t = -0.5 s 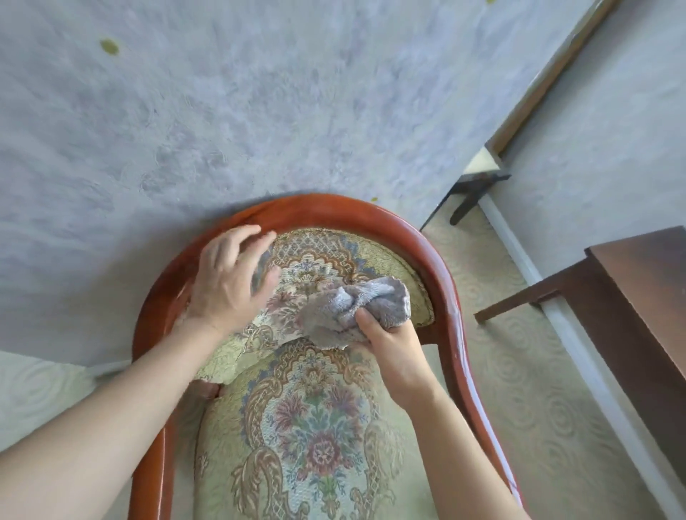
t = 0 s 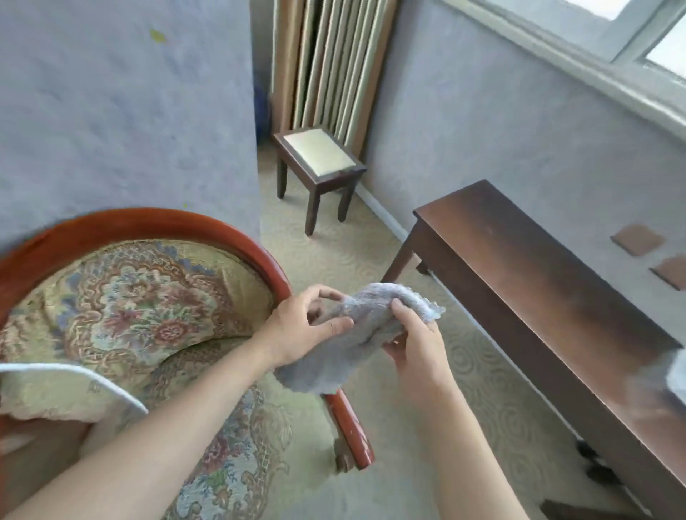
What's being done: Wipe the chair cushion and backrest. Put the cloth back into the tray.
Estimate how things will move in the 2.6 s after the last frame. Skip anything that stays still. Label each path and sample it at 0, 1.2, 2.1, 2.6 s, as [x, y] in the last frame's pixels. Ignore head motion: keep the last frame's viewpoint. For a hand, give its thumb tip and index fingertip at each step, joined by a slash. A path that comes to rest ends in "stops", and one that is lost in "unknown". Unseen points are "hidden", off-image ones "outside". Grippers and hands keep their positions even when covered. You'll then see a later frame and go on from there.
gray cloth: [354, 335] outside outside outside
left hand: [356, 323]/[341, 305] outside outside outside
right hand: [387, 306]/[374, 299] outside outside outside

